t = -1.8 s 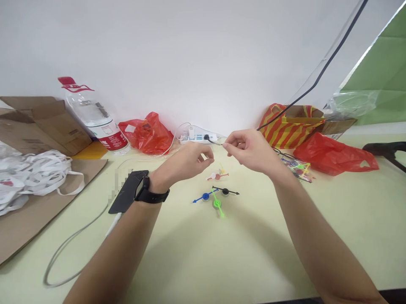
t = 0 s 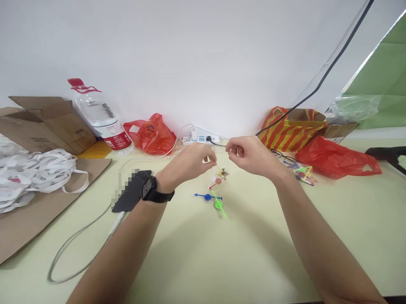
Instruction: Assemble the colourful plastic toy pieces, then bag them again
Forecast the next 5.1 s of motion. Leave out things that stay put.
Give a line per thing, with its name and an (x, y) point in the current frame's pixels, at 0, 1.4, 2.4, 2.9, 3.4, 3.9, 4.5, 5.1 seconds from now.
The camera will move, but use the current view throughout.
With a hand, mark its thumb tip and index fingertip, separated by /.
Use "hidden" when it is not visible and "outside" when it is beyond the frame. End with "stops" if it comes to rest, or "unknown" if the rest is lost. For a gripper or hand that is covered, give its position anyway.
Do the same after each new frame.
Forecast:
green plastic arrow spinner: (219, 204) (219, 204) (224, 146) (213, 168) (211, 178) stops
blue plastic arrow spinner: (207, 197) (207, 197) (207, 197) (207, 197) (207, 197) (202, 203) (222, 149) (219, 174)
left hand: (217, 163)/(217, 166) (208, 159)/(209, 162) (209, 161)/(210, 164) (212, 162)/(211, 165) (211, 162)/(211, 166) (211, 162)/(211, 166) (214, 165)/(214, 168) (212, 162)/(210, 165)
right hand: (233, 155)/(229, 157) (217, 199)/(215, 199) (230, 137)/(227, 136) (215, 156)/(211, 158) unknown

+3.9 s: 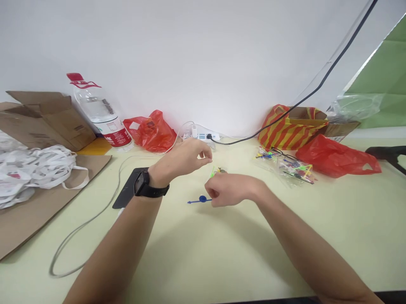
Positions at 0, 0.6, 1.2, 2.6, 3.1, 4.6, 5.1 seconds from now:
small clear plastic bag: (215, 166) (216, 170) (215, 170) (222, 199) (220, 204) (220, 215) (228, 207)
black plastic arrow spinner: hidden (223, 173) hidden (233, 211) (232, 218) (228, 232) (239, 219)
green plastic arrow spinner: (213, 173) (213, 177) (211, 175) (213, 208) (213, 209) (214, 215) (218, 210)
blue plastic arrow spinner: (202, 199) (224, 145) (220, 171) (231, 204) (229, 207) (229, 222) (235, 211)
red plastic arrow spinner: hidden hidden hidden (219, 213) (218, 219) (214, 230) (225, 224)
left hand: (212, 160)/(212, 163) (215, 163)/(214, 165) (212, 160)/(210, 163) (232, 191)/(232, 192) (220, 180)/(225, 183) (223, 187)/(224, 184) (222, 185)/(221, 181)
right hand: (217, 202)/(219, 203) (232, 142)/(228, 143) (223, 161)/(229, 165) (234, 178)/(231, 183) (232, 185)/(233, 189) (234, 202)/(231, 194) (238, 185)/(234, 181)

